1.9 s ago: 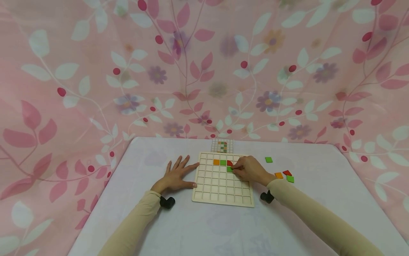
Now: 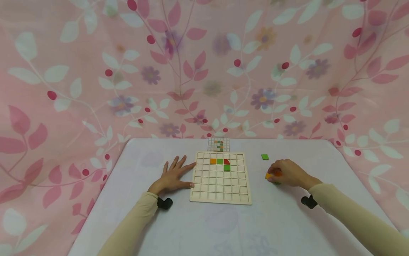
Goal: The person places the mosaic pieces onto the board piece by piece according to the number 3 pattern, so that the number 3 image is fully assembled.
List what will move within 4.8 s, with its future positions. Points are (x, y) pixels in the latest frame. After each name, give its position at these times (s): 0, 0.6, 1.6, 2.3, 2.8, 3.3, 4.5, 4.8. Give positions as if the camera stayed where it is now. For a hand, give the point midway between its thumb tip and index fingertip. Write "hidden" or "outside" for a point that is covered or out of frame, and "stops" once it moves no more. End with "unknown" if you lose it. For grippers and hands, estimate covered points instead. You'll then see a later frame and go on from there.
orange square tile: (269, 176) (268, 176) (258, 172) (244, 170) (234, 172) (231, 174) (227, 175) (227, 174)
right hand: (267, 178) (268, 180) (262, 175) (245, 172) (236, 174) (231, 176) (227, 177) (228, 177)

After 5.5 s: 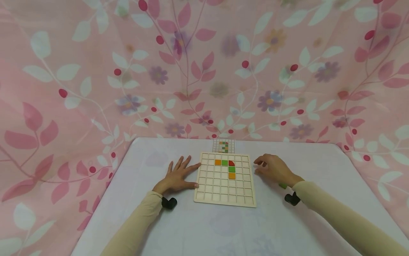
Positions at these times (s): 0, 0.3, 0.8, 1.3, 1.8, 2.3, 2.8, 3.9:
green square tile: (270, 159) (270, 159) (271, 159) (270, 160) (271, 160) (267, 159) (258, 158) (236, 164)
right hand: (254, 168) (267, 163) (270, 160) (270, 162) (271, 161) (267, 160) (259, 159) (235, 166)

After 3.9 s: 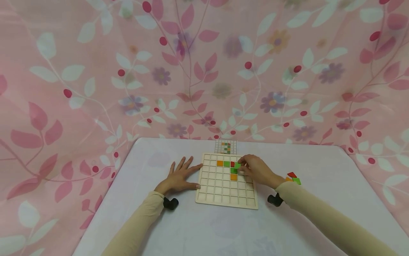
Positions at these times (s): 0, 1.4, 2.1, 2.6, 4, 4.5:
green square tile: (238, 166) (226, 175) stops
right hand: (237, 168) (226, 178) (225, 179) (226, 177) (276, 178) (281, 188)

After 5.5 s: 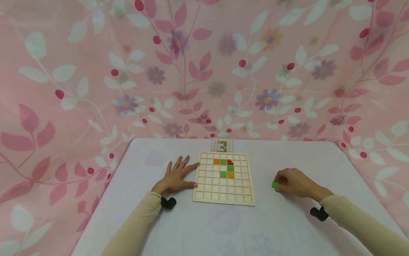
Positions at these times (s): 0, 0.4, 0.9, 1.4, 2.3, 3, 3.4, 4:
green square tile: (275, 185) (274, 185) (268, 182) (255, 178) (237, 178) (232, 181) stops
right hand: (275, 188) (274, 189) (269, 185) (256, 181) (237, 181) (231, 184) stops

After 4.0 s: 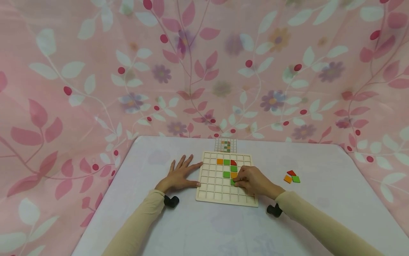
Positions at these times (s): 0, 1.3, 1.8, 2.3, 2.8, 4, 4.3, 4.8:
red quarter-circle tile: (291, 173) (291, 173) (291, 173) (291, 173) (288, 175) (278, 180) stops
orange square tile: (288, 178) (288, 178) (288, 178) (288, 178) (286, 179) (274, 189) stops
green square tile: (296, 179) (296, 179) (296, 179) (296, 179) (295, 179) (287, 183) stops
right hand: (233, 184) (244, 180) (272, 177) (292, 179) (288, 180) (275, 184) (278, 183) (280, 184)

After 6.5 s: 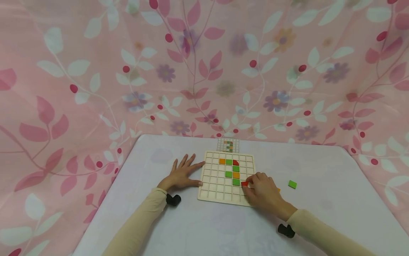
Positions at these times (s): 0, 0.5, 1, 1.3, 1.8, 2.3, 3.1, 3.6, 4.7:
red quarter-circle tile: (244, 183) (238, 189) stops
green square tile: (292, 184) (292, 184) (292, 184) (292, 184) (292, 184) (292, 184) (292, 184) (293, 185) (282, 182)
right hand: (246, 187) (239, 192) (237, 192) (236, 193) (235, 192) (237, 191) (283, 184) (297, 189) (285, 187)

